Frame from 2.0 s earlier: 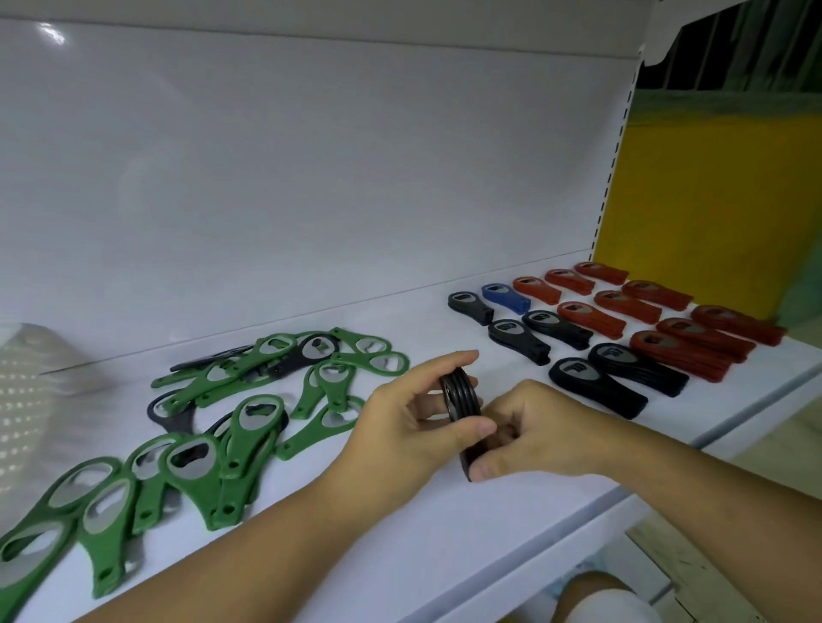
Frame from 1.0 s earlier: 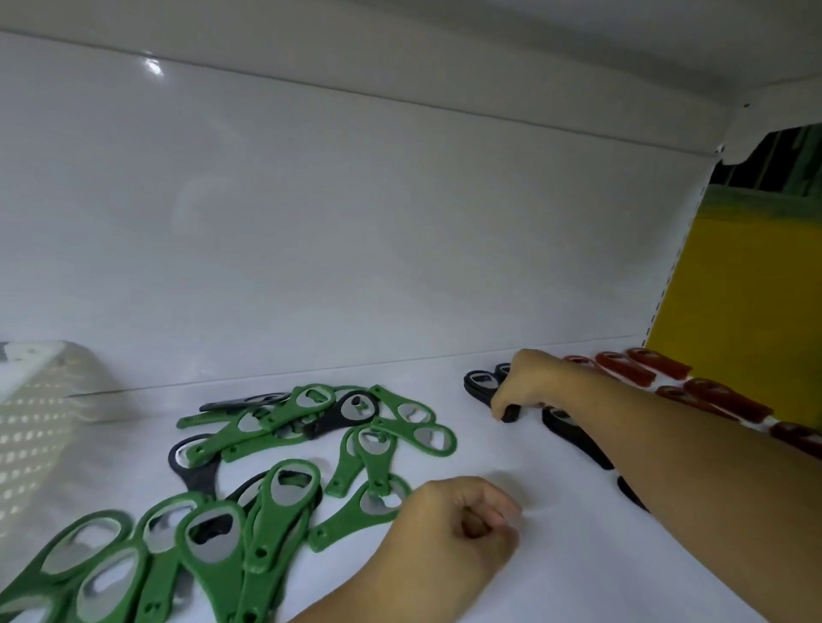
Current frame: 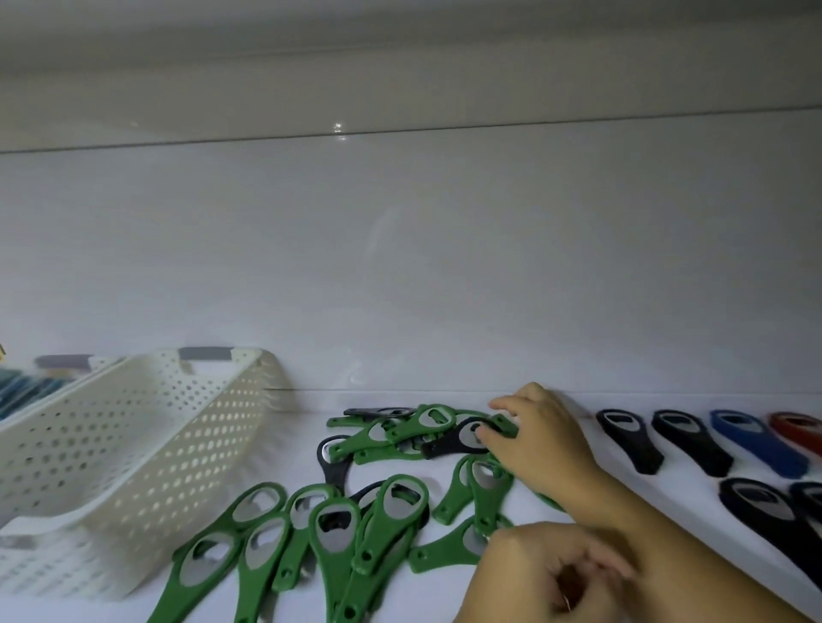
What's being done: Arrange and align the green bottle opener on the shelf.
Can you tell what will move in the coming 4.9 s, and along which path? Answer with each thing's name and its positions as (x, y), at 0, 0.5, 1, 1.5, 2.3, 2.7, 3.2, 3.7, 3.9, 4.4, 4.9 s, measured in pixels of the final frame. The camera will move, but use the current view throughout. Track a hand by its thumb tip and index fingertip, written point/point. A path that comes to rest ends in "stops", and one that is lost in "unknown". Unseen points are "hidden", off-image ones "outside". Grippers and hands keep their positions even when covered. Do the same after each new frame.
black bottle opener: (459, 438) (459, 411) (357, 405) (301, 416) (310, 426) (313, 427) (318, 431) (350, 494) (364, 469) (327, 446) (333, 450)
black bottle opener: (367, 493) (367, 493) (367, 493) (367, 493) (367, 493) (401, 500) (405, 472) (390, 480) (369, 462) (327, 444) (335, 448)
black bottle opener: hidden hidden hidden hidden hidden (356, 488) (356, 488) (363, 491) (367, 491) (374, 494) (381, 498)
left hand: (583, 585)/outside (389, 428)/(410, 411) (359, 417)/(365, 423) (314, 412)/(318, 383) (325, 417)/(333, 391) (324, 404)/(352, 411) (328, 402)/(351, 399) (391, 439)/(420, 438) (393, 464)/(410, 425) (344, 439)/(351, 393) (352, 427)/(371, 396)
right hand: (476, 425)/(482, 404) (477, 400)/(484, 407) (400, 445)/(395, 419) (413, 487)/(417, 484) (418, 503)/(364, 469) (412, 470)/(397, 463) (430, 439)/(431, 439) (412, 427)/(405, 427) (421, 424)/(413, 418) (391, 483)/(389, 464) (394, 493)/(380, 445)

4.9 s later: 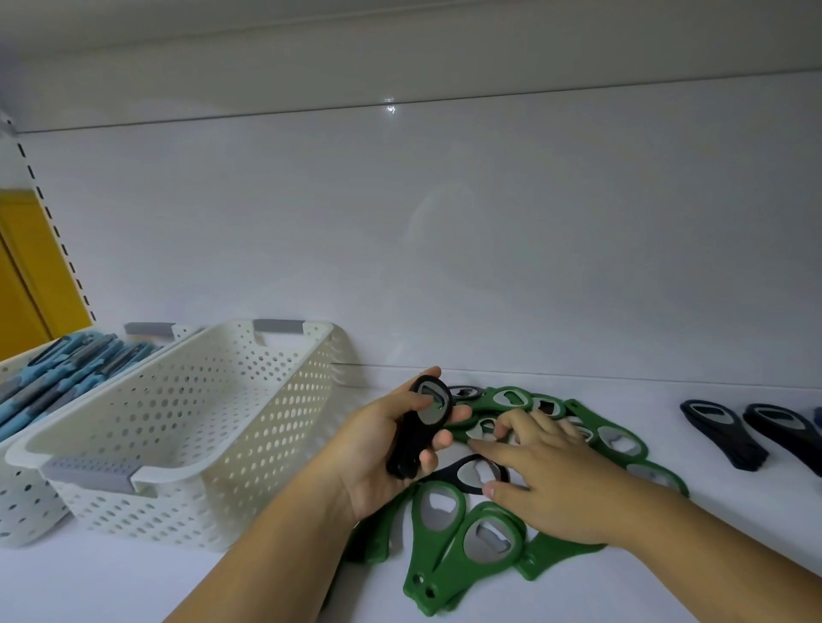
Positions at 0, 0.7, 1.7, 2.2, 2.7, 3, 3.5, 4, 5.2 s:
black bottle opener: (417, 424) (443, 452) (362, 398) (351, 396) (390, 401) (436, 428) (578, 536) outside outside
black bottle opener: (420, 421) (447, 451) (357, 397) (341, 396) (382, 401) (431, 431) (586, 552) outside outside
black bottle opener: (467, 474) (463, 452) (356, 395) (340, 393) (384, 401) (431, 431) (589, 554) outside outside
black bottle opener: (409, 447) (409, 447) (409, 447) (408, 438) (462, 380) (446, 429) (581, 532) (699, 620) outside
left hand: (435, 402)/(450, 373) (470, 407)/(502, 407) (332, 347)/(358, 341) (299, 346)/(340, 335) (373, 348)/(386, 333) (438, 366)/(449, 357) (624, 501)/(611, 463) outside/(767, 559) outside
right hand: (475, 470)/(456, 422) (487, 423)/(471, 403) (421, 433)/(460, 461) (400, 437)/(422, 442) (474, 396)/(469, 419) (449, 447)/(449, 445) (565, 620)/outside outside outside

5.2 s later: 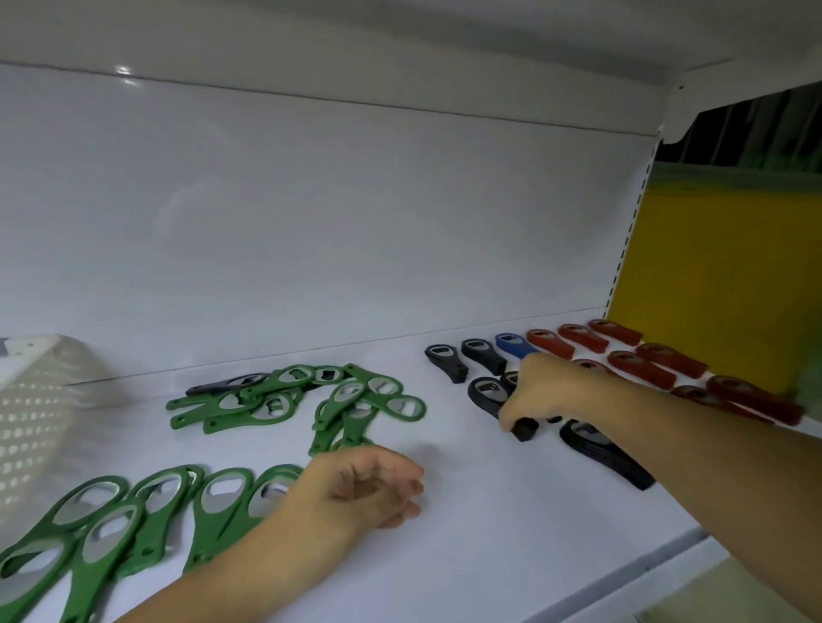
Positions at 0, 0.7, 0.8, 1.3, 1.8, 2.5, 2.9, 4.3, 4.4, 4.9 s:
black bottle opener: (227, 384) (227, 384) (227, 384) (227, 384) (243, 386) (221, 372) (240, 390) (350, 400) (367, 407) (419, 451)
black bottle opener: hidden hidden hidden (333, 377) (331, 376) (327, 365) (296, 356) (355, 400) (373, 406) (423, 450)
left hand: (410, 486)/(419, 481) (284, 397)/(294, 363) (275, 393)/(275, 349) (230, 395)/(223, 415) (217, 388)/(253, 352) (202, 359)/(198, 370) (222, 377)/(256, 379) (337, 388)/(335, 347) (354, 395)/(353, 352) (418, 427)/(405, 389)
right hand: (501, 428)/(526, 413) (355, 378)/(361, 392) (320, 377)/(315, 369) (327, 372)/(328, 355) (350, 363)/(334, 365) (334, 352)/(331, 344) (296, 363)/(309, 355) (350, 422)/(362, 440) (366, 429)/(378, 448) (409, 480)/(444, 491)

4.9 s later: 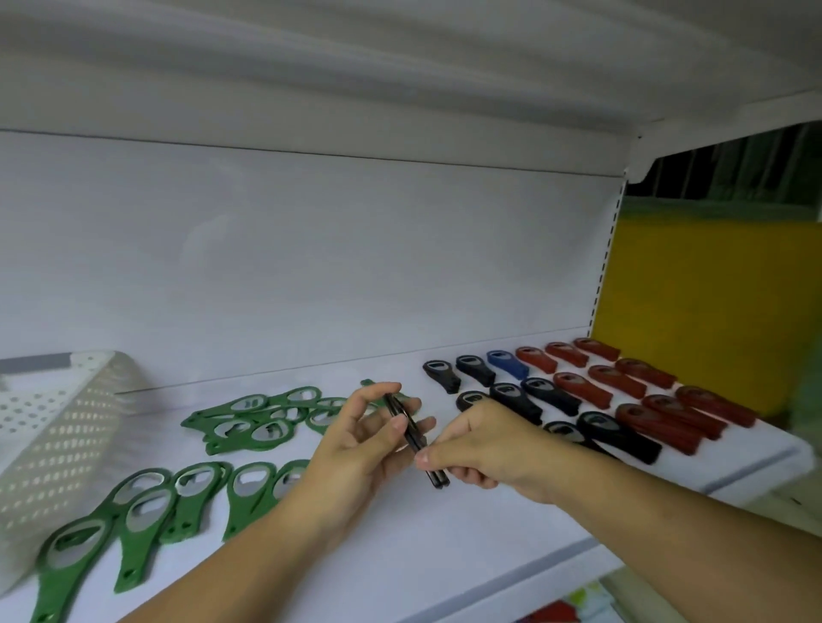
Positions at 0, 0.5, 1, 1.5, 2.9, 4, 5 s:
black bottle opener: (415, 441) (549, 473) (486, 408) (487, 404) stops
black bottle opener: (419, 441) (549, 471) (486, 407) (487, 403) stops
green bottle opener: hidden (363, 422) (363, 422) (363, 422) (301, 437) (312, 443) (305, 443)
green bottle opener: hidden (392, 398) (392, 398) (392, 398) (384, 392) (319, 433) (311, 434)
green bottle opener: hidden hidden hidden hidden (357, 424) (359, 420) (308, 439)
left hand: (414, 418)/(404, 389) (423, 489)/(436, 470) (426, 475)/(438, 464) (425, 469)/(436, 462) (292, 389)/(328, 391) (329, 408)/(347, 392) (331, 420)/(339, 384)
right hand: (407, 461)/(435, 470) (559, 493)/(591, 483) (489, 405)/(511, 383) (473, 378)/(509, 374) (384, 397)/(397, 391) (353, 411)/(361, 393) (348, 411)/(357, 410)

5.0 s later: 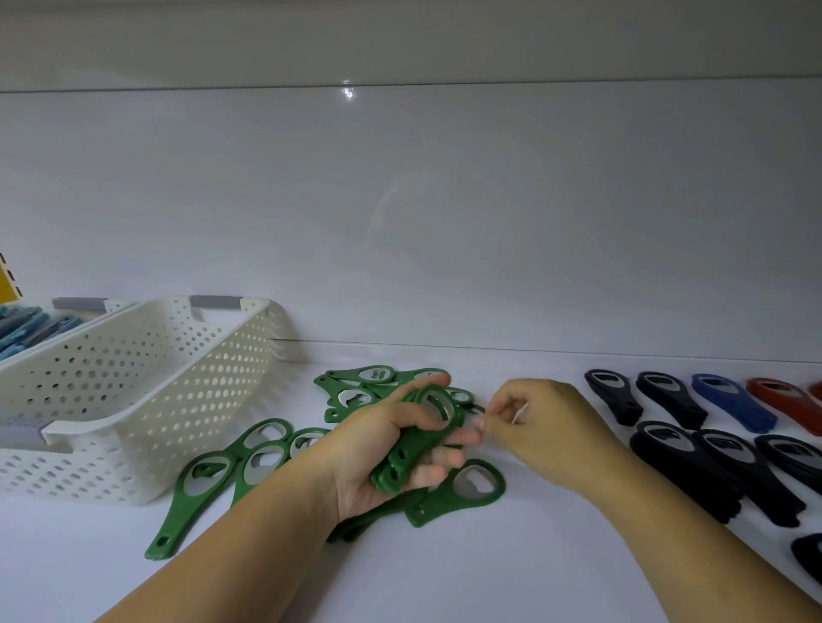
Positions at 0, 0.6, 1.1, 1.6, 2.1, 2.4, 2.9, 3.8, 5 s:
green bottle opener: (414, 442) (402, 438) (435, 470) (433, 423) (459, 421) (467, 438) (475, 443) (506, 498) (738, 554)
green bottle opener: (415, 441) (403, 438) (437, 470) (435, 423) (460, 421) (467, 438) (477, 443) (510, 491) hidden
green bottle opener: (419, 437) (405, 434) (435, 470) (431, 422) (458, 421) (467, 438) (481, 442) (514, 481) hidden
green bottle opener: (459, 492) (458, 454) (444, 468) (437, 423) (464, 422) (474, 439) (484, 443) (515, 497) (738, 552)
left hand: (445, 425)/(463, 381) (425, 371)/(448, 386) (491, 451)/(509, 407) (469, 403)/(465, 383) (497, 447)/(480, 344) (483, 467)/(489, 363) (507, 483)/(506, 379) (550, 514)/(530, 408) (388, 387)/(401, 397)
right hand: (470, 417)/(482, 419) (474, 417)/(475, 413) (455, 398)/(462, 396) (414, 486)/(446, 487) (446, 477)/(463, 481) (453, 494)/(478, 491) (445, 497)/(475, 498) (499, 545)/(529, 586) (471, 396)/(497, 433)

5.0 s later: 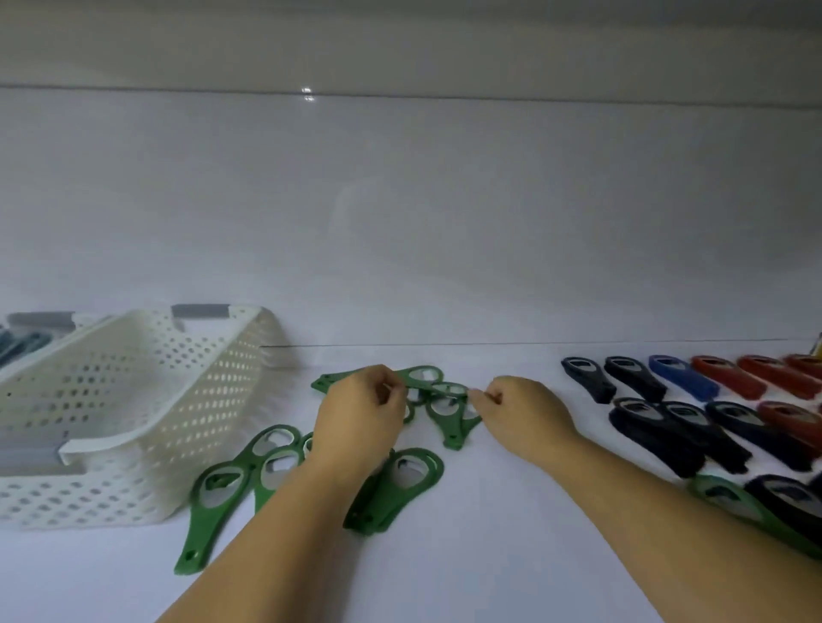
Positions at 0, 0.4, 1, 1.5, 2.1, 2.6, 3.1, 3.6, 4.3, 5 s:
green bottle opener: (448, 417) (449, 411) (450, 364) (383, 405) (385, 413) (370, 403) (370, 409) (398, 426) (359, 403) (414, 397)
green bottle opener: hidden hidden (469, 414) (464, 417) (456, 406) (374, 402) (375, 408) (402, 424) (363, 402) (421, 395)
green bottle opener: (402, 486) (402, 486) (402, 486) (402, 486) (402, 486) (402, 488) (417, 440) (403, 423) (362, 403) (416, 397)
green bottle opener: hidden hidden hidden hidden hidden hidden (426, 456) (426, 456) (417, 436) (432, 394)
left hand: (395, 382)/(408, 391) (400, 377)/(414, 382) (434, 371)/(447, 388) (387, 361)/(417, 367) (387, 364)/(425, 380) (384, 376)/(397, 355) (379, 355)/(404, 368) (435, 396)/(450, 387) (371, 347)/(393, 360) (438, 367)/(437, 369)
right hand: (469, 385)/(495, 418) (439, 421)/(489, 416) (465, 362)/(471, 385) (436, 411)/(469, 400) (469, 366)/(471, 375) (411, 470)/(411, 426) (431, 417)/(441, 414) (443, 371)/(442, 367) (426, 402)/(423, 402) (411, 450)/(444, 455)

